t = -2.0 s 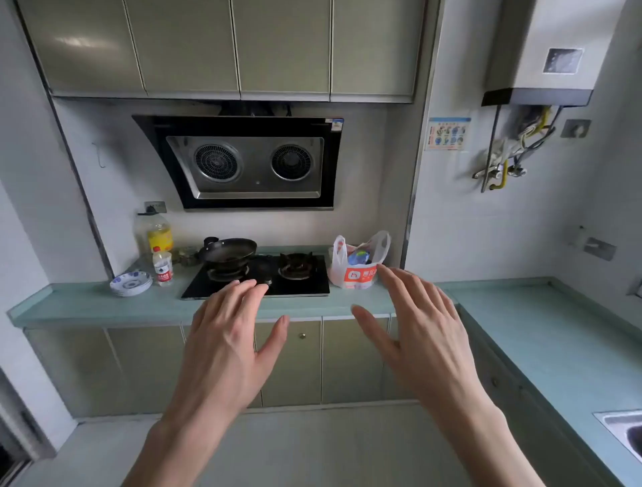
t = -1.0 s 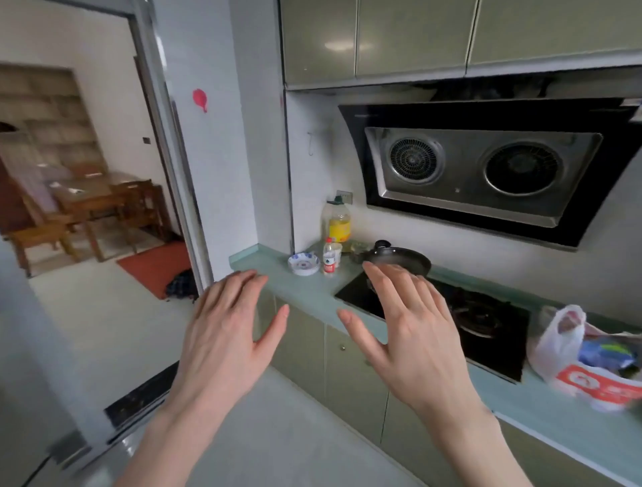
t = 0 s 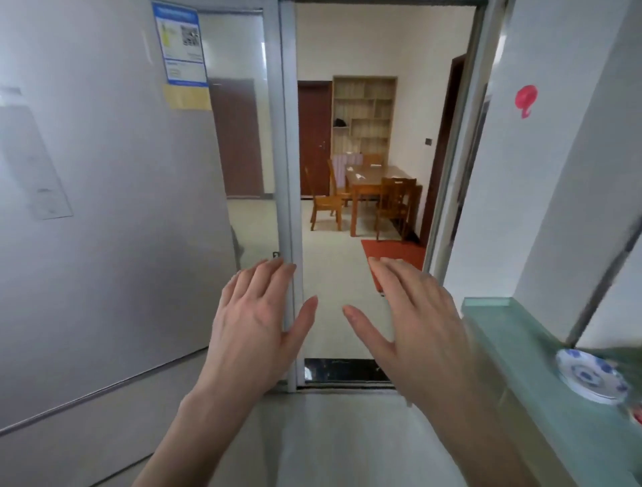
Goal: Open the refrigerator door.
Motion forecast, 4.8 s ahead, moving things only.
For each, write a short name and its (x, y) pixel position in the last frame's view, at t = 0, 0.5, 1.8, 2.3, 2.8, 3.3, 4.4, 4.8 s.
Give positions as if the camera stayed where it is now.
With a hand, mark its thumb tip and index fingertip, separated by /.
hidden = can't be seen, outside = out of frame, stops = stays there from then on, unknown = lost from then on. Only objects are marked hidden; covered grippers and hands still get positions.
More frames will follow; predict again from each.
upper refrigerator door: (105, 201) (105, 201) (105, 201) (105, 201) outside outside hidden hidden
left hand: (312, 299)/(292, 270) (224, 291)/(194, 275) outside outside outside outside outside outside
right hand: (353, 302)/(376, 263) (271, 286)/(276, 251) outside outside outside outside outside outside

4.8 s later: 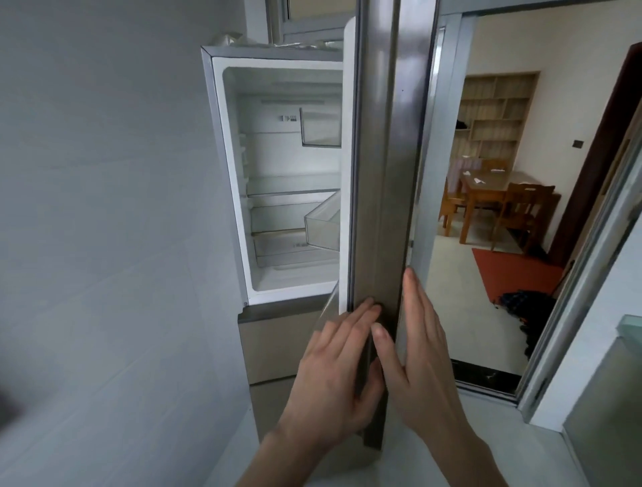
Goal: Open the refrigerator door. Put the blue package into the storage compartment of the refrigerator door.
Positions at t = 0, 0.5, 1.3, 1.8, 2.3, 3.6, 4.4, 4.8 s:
upper refrigerator door: (379, 211) (451, 210) (499, 189) stops
left hand: (381, 359)/(380, 307) (418, 303)/(398, 252) (488, 247)/(489, 213) (527, 237)/(521, 208) (554, 240)/(548, 216) unknown
right hand: (381, 324)/(409, 270) (474, 326)/(533, 281) (523, 261)/(548, 221) (561, 249)/(606, 215) (617, 280)/outside unknown

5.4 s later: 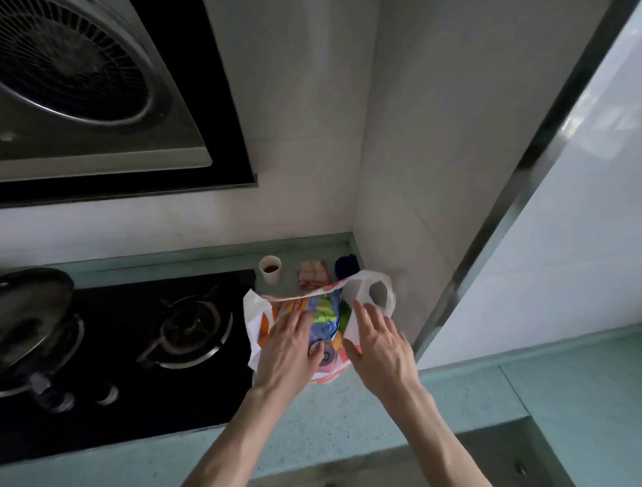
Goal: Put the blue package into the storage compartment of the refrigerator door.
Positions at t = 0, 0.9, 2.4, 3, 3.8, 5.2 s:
blue snack package: (321, 316) (325, 312) (45, 479) hidden hidden hidden
left hand: (322, 351)/(313, 319) (325, 325)/(319, 288) outside unknown
right hand: (341, 334)/(357, 293) (338, 322)/(340, 284) (33, 394)/(5, 419) unknown

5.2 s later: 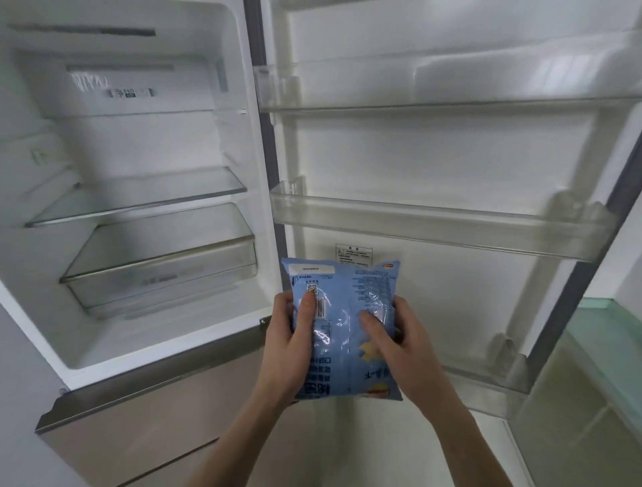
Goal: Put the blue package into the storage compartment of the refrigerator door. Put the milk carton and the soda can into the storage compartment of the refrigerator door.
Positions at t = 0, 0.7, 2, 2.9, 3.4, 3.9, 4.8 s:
blue snack package: (341, 329) (349, 288) (334, 307) (334, 307) hidden hidden hidden
left hand: (312, 293)/(315, 300) (316, 271)/(320, 266) (309, 298)/(305, 277) outside unknown
right hand: (364, 314)/(366, 303) (360, 283)/(371, 270) (356, 307)/(390, 281) outside unknown

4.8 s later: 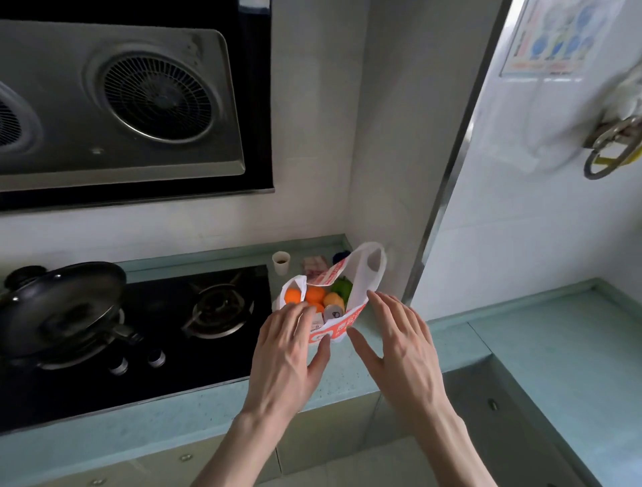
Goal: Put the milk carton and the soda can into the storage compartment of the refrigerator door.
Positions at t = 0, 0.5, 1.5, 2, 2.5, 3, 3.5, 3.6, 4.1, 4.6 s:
small white milk carton: (315, 322) (315, 322) (315, 322) (315, 322) (320, 316) (324, 290) (277, 280) (249, 294) outside hidden
lavender soda can: (333, 314) (333, 314) (333, 314) (333, 314) (332, 315) (346, 277) (303, 244) (279, 253) (19, 457) hidden
left hand: (325, 336)/(312, 309) (337, 300)/(326, 282) (311, 302)/(297, 280) (315, 324)/(311, 306) (324, 298)/(318, 290) (325, 292)/(318, 276) (281, 282)/(267, 267) (252, 297)/(236, 280) outside unknown
right hand: (351, 329)/(368, 294) (349, 296)/(359, 273) (337, 298)/(339, 286) (329, 312)/(327, 295) (332, 316)/(328, 302) (344, 289)/(342, 272) (297, 258)/(292, 228) (273, 267)/(270, 238) (25, 458)/outside unknown

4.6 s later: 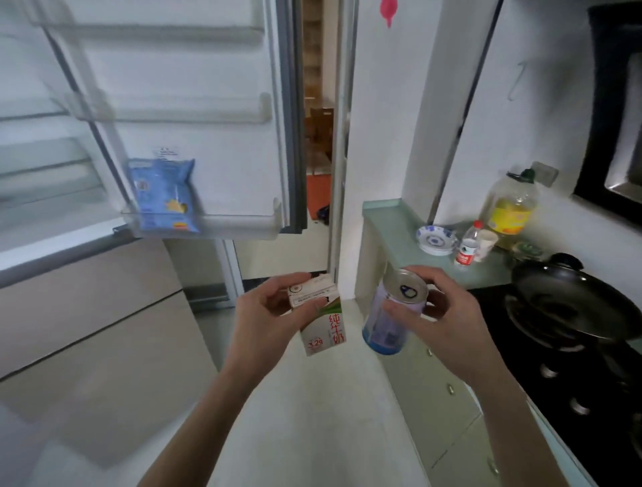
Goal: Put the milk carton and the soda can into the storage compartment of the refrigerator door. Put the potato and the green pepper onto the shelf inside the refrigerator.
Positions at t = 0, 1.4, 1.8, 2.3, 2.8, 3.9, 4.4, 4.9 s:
small white milk carton: (318, 314) (205, 174) (208, 178) (215, 193) (214, 195) (209, 192) hidden hidden
lavender soda can: (394, 311) (230, 161) (230, 176) (230, 182) (228, 187) (233, 191) hidden hidden
left hand: (318, 305)/(310, 279) (209, 172)/(204, 162) (218, 179)/(217, 168) (224, 196)/(227, 186) (223, 200)/(229, 187) (325, 240)/(331, 225) (505, 419)/(517, 381) outside
right hand: (387, 310)/(398, 281) (235, 172)/(248, 157) (236, 190)/(248, 177) (235, 194)/(249, 184) (236, 198)/(246, 189) (346, 258)/(382, 246) outside outside

